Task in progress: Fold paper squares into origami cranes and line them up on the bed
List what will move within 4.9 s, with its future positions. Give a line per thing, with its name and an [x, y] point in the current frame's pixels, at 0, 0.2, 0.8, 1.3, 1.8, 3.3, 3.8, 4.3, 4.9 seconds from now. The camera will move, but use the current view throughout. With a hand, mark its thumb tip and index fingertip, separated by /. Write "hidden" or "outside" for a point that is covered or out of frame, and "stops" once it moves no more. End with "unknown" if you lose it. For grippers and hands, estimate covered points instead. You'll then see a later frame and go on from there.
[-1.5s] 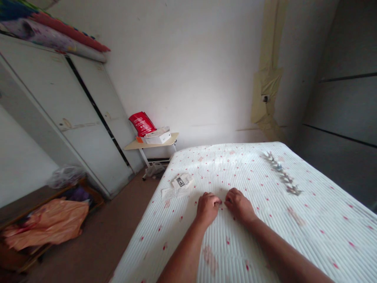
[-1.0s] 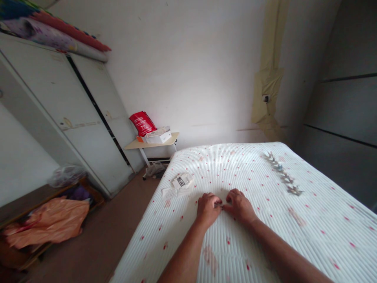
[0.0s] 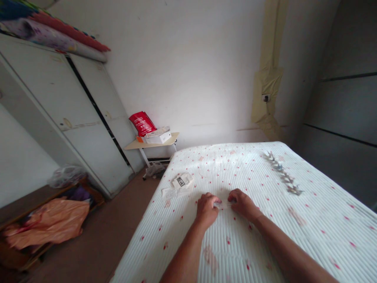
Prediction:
small printed white paper square: [224, 204] [224, 204] [223, 204] [224, 204] [224, 204] [223, 204] [224, 201] [225, 196] [226, 200]
left hand: [213, 208]/[220, 203] [212, 208]/[220, 203] [218, 207]/[220, 203] [211, 208]/[219, 203] [213, 206]/[218, 202] [216, 207]/[219, 202] [216, 206]/[219, 205] [217, 202]/[220, 201] [222, 204]/[223, 203]

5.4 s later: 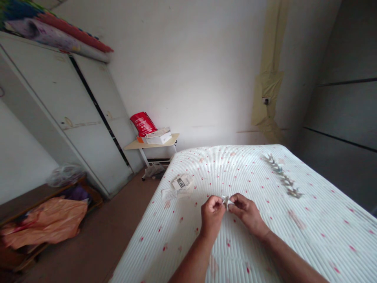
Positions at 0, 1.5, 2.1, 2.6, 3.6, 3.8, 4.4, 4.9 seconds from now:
small printed white paper square: [227, 202] [227, 204] [225, 203] [224, 203] [223, 202] [223, 202] [227, 205] [228, 212]
left hand: [223, 206]/[222, 206] [228, 211]/[228, 207] [225, 209]/[229, 206] [224, 208]/[226, 207] [228, 206]/[225, 208] [227, 207]/[226, 207] [226, 211]/[223, 216] [221, 214]/[223, 218]

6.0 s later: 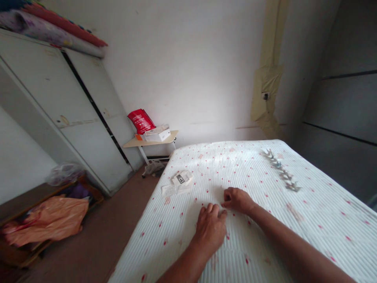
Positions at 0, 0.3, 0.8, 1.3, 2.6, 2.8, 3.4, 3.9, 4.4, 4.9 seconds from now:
left hand: [224, 220]/[227, 214] [224, 220]/[227, 217] [221, 212]/[226, 211] [221, 209]/[222, 209] [221, 209]/[222, 209] [220, 209]/[222, 209] [218, 209]/[222, 209] [217, 210]/[223, 210] [224, 216]/[228, 219] [224, 219]/[228, 220]
right hand: [225, 205]/[227, 203] [227, 199]/[227, 200] [233, 210]/[230, 212] [230, 209]/[230, 211] [235, 204]/[231, 202] [235, 200]/[231, 200] [233, 203]/[230, 204] [232, 197]/[230, 203] [229, 200]/[225, 199] [224, 202]/[223, 202]

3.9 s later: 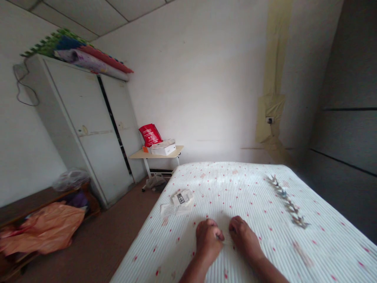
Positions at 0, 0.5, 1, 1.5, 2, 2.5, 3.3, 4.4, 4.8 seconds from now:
left hand: [217, 240]/[223, 241] [224, 248]/[228, 253] [223, 252]/[228, 254] [223, 252]/[228, 253] [224, 252]/[230, 251] [224, 252]/[229, 254] [221, 248]/[228, 253] [218, 236]/[222, 238] [220, 238]/[222, 238]
right hand: [233, 226]/[231, 233] [230, 230]/[226, 227] [225, 231]/[224, 231] [228, 225]/[226, 227] [235, 233]/[228, 228] [232, 238]/[227, 230] [233, 240]/[226, 230] [239, 241]/[227, 230] [233, 237]/[227, 230]

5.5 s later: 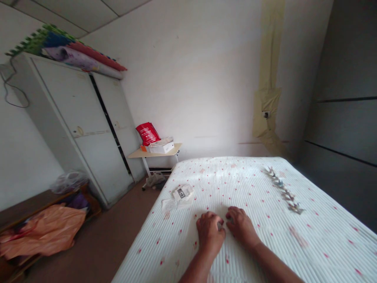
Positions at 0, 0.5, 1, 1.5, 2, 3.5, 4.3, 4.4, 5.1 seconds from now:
left hand: [220, 229]/[222, 223] [222, 229]/[223, 223] [221, 230]/[223, 223] [220, 230]/[223, 223] [220, 226]/[221, 229] stops
right hand: [232, 223]/[227, 219] [232, 223]/[227, 220] [232, 226]/[227, 221] [233, 225]/[229, 224] [227, 220]/[229, 224] stops

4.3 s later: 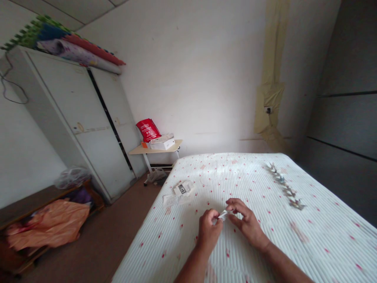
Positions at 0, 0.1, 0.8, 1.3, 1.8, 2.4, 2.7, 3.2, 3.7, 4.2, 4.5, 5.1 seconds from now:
left hand: [220, 219]/[220, 221] [220, 220]/[220, 222] [220, 219]/[224, 213] [221, 216]/[224, 212] [221, 216]/[224, 212] [223, 221]/[226, 212] [221, 220]/[225, 214] [218, 216]/[218, 212] [220, 216]/[220, 214] [222, 219]/[223, 214] [218, 219]/[218, 209] [218, 220]/[219, 209]
right hand: [230, 215]/[227, 212] [229, 216]/[226, 215] [228, 213]/[228, 218] [228, 214]/[228, 219] [228, 213]/[228, 218] [226, 212]/[229, 220] [228, 210]/[230, 220] [229, 211]/[226, 210] [227, 219]/[227, 217] [228, 218]/[226, 207] [232, 225]/[225, 213] [227, 222]/[225, 223]

